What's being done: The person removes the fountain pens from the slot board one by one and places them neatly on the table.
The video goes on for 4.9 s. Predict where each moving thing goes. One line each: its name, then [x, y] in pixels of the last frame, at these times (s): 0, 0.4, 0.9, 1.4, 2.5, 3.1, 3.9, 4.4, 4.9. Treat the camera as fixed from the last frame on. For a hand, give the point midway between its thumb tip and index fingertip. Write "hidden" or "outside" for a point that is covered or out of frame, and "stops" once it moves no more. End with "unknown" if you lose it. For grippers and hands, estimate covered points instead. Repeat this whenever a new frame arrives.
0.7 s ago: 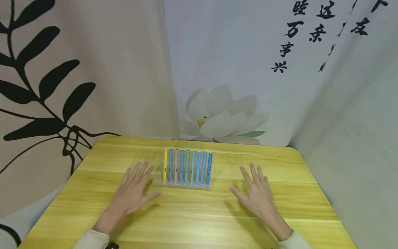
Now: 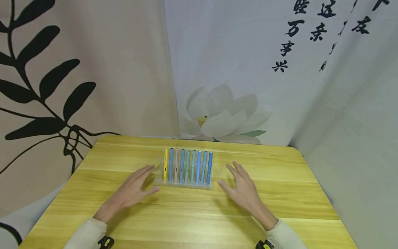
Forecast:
dark blue fountain pen: [210, 168] [210, 168] [210, 168] [210, 168] [211, 165] [216, 164] [234, 169] [242, 173] [247, 179]
right hand: [219, 172] [212, 171] [208, 170] [206, 171] [206, 167] [211, 166] [229, 169] [238, 173] [243, 178]

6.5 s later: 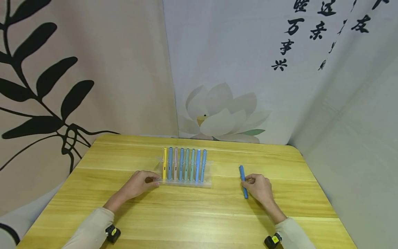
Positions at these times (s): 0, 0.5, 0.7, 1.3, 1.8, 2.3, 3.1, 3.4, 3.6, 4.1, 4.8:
grey-blue fountain pen: [203, 166] [203, 166] [203, 166] [203, 166] [203, 166] [203, 166] [203, 166] [204, 165] [206, 163] [212, 162] [227, 163]
right hand: [239, 181] [239, 173] [234, 169] [215, 170] [205, 170] [199, 169] [199, 168] [200, 166] [201, 164] [207, 163] [223, 164]

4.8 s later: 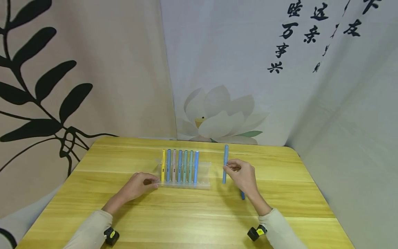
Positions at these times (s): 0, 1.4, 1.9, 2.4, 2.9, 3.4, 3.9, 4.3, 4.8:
grey-blue fountain pen: [225, 164] [249, 178] [249, 182] [247, 182] [246, 183] [249, 185] stops
right hand: [221, 165] [245, 178] [245, 181] [243, 182] [243, 182] [244, 176] [233, 168] [218, 167] [203, 170]

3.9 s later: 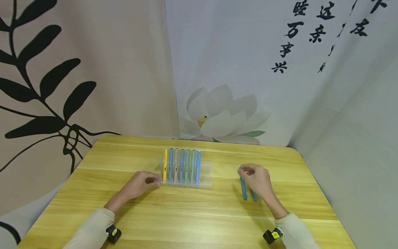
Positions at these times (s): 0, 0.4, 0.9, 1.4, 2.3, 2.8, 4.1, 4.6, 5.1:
light blue fountain pen: [198, 167] [198, 167] [198, 167] [198, 167] [199, 167] [199, 164] [228, 165] [246, 169] [257, 174]
right hand: [235, 168] [220, 167] [205, 169] [197, 169] [193, 170] [195, 166] [224, 168] [242, 171] [253, 175]

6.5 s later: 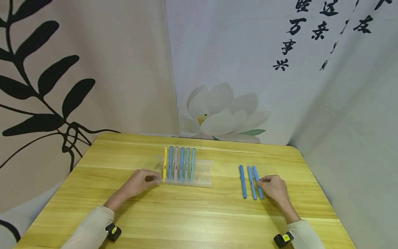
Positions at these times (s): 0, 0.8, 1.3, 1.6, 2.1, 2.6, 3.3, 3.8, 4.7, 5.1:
pale teal fountain pen: [193, 165] [193, 165] [193, 165] [193, 165] [193, 165] [193, 165] [193, 165] [193, 165] [195, 161] [201, 161]
right hand: [255, 183] [252, 173] [239, 165] [227, 165] [208, 167] [196, 168] [190, 167] [188, 168] [190, 162] [196, 163]

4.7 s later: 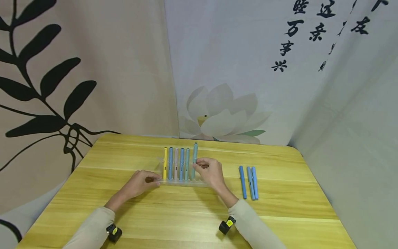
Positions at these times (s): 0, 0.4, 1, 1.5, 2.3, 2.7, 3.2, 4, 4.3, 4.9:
pale teal fountain pen: [195, 161] [201, 161] [218, 162] [234, 164] [257, 169] [262, 173] [264, 179] [262, 184] stops
right hand: [190, 163] [196, 163] [213, 164] [230, 166] [252, 169] [258, 173] [260, 180] [259, 183] [258, 184] [255, 173]

